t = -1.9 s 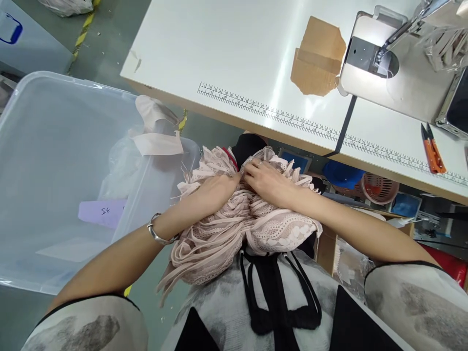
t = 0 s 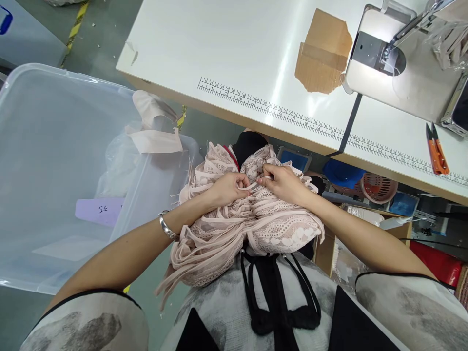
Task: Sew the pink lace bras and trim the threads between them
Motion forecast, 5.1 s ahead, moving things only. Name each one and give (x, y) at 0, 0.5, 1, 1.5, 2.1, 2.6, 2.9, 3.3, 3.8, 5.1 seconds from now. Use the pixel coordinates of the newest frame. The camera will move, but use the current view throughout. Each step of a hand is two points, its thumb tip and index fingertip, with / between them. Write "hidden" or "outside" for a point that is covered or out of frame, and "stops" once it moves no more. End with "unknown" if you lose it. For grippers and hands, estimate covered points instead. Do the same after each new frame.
left hand: (250, 193)/(249, 191) (250, 194)/(247, 192) (247, 188)/(239, 192) (241, 187)/(235, 191) (232, 205)/(237, 207) (246, 197)/(247, 197) (250, 190)/(251, 190) (254, 189)/(252, 191) (255, 190)/(253, 190) (263, 198)/(253, 193)
right hand: (258, 179)/(271, 180) (255, 182)/(273, 178) (255, 180)/(270, 180) (260, 183)/(255, 182) (266, 193)/(260, 194) (257, 190)/(257, 198) (254, 188)/(257, 191) (255, 189)/(256, 187) stops

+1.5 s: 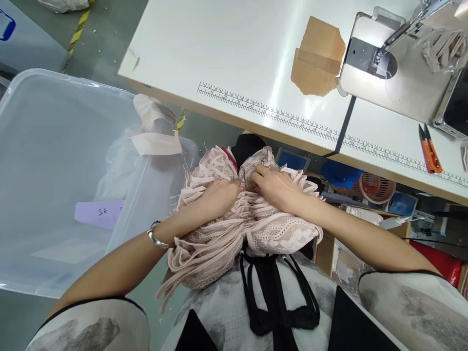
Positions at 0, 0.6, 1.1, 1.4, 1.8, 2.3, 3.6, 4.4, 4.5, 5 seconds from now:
left hand: (240, 188)/(234, 192) (231, 206)/(236, 208) (245, 198)/(246, 198) (249, 191)/(249, 191) (253, 189)/(250, 191) (254, 191)/(252, 190) (262, 198)/(252, 194) (239, 198)/(230, 205) (231, 195)/(225, 202) (235, 186)/(238, 182)
right hand: (258, 184)/(253, 183) (265, 194)/(259, 195) (255, 191)/(256, 199) (253, 189)/(256, 192) (254, 189)/(255, 188) (254, 191)/(258, 189) (256, 192)/(256, 191) (257, 182)/(252, 176) (259, 179)/(250, 175) (249, 185)/(253, 183)

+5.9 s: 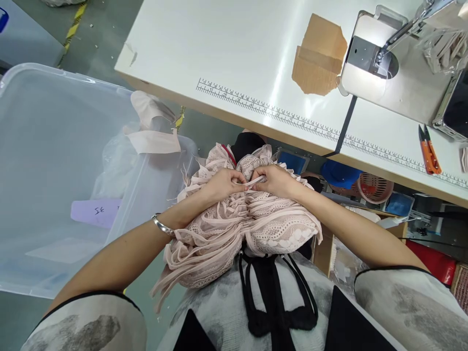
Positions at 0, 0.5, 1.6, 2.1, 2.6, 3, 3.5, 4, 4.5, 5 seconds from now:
left hand: (251, 188)/(246, 188) (249, 191)/(246, 187) (248, 190)/(242, 189) (231, 195)/(222, 204) (224, 198)/(224, 199) (229, 198)/(239, 189) (233, 193)/(237, 196) (239, 185)/(241, 186) (245, 186)/(242, 191) (250, 198)/(242, 195)
right hand: (252, 187)/(253, 184) (252, 188)/(251, 186) (251, 189)/(254, 186) (255, 177)/(239, 166) (255, 188)/(251, 189) (265, 191)/(251, 186) (250, 193)/(252, 192) (246, 185)/(247, 187) stops

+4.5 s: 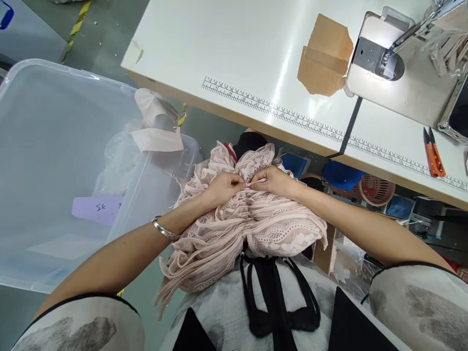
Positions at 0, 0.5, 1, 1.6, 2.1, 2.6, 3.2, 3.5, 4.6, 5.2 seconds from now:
left hand: (247, 186)/(244, 191) (252, 198)/(245, 195) (250, 197)/(242, 195) (225, 199)/(223, 205) (230, 186)/(240, 178) (235, 196)/(235, 200) (249, 187)/(247, 189) (250, 188)/(246, 189) (247, 193)/(243, 189) (249, 188)/(245, 189)
right hand: (249, 187)/(250, 189) (248, 188)/(251, 188) (247, 189)/(250, 189) (246, 176)/(233, 170) (254, 194)/(252, 191) (260, 198)/(257, 201) (255, 190)/(255, 187) (255, 189)/(253, 188) (249, 189)/(250, 189) (247, 191)/(249, 189)

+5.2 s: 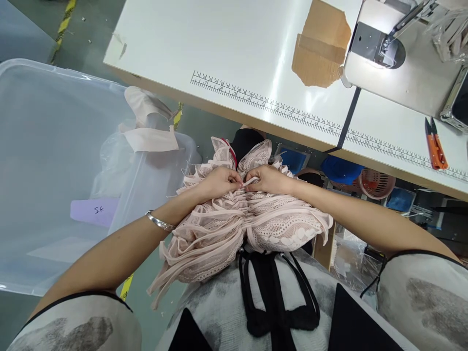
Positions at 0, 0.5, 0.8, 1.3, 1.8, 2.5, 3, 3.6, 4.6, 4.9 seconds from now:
left hand: (246, 186)/(243, 187) (245, 186)/(243, 187) (246, 187)/(243, 187) (246, 188)/(243, 188) (232, 183)/(227, 190) (230, 178)/(233, 175) (232, 181)/(239, 179) (246, 182)/(245, 181) (246, 187)/(241, 185) (244, 188)/(239, 186)
right hand: (245, 189)/(246, 187) (246, 193)/(247, 188) (247, 193)/(247, 187) (247, 193)/(248, 188) (247, 181)/(259, 187) (245, 179)/(241, 180) (248, 181)/(249, 181) (250, 172)/(253, 178) stops

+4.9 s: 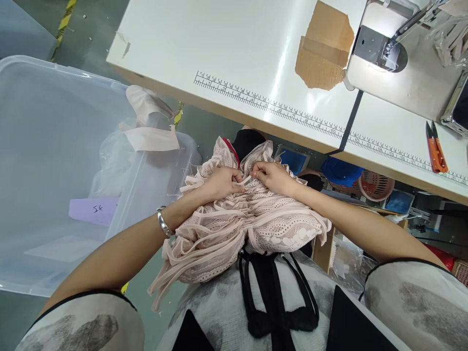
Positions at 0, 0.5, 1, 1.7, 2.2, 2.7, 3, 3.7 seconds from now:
left hand: (245, 189)/(239, 186) (234, 185)/(222, 196) (222, 184)/(213, 186) (238, 184)/(239, 184) (237, 183)/(243, 183) (246, 187)/(247, 187) stops
right hand: (251, 172)/(254, 178) (260, 178)/(253, 177) (253, 178)/(246, 177) (253, 187)/(252, 187) (257, 189)/(255, 186) (253, 187)/(250, 182) (249, 183)/(252, 183) (249, 185)/(252, 185)

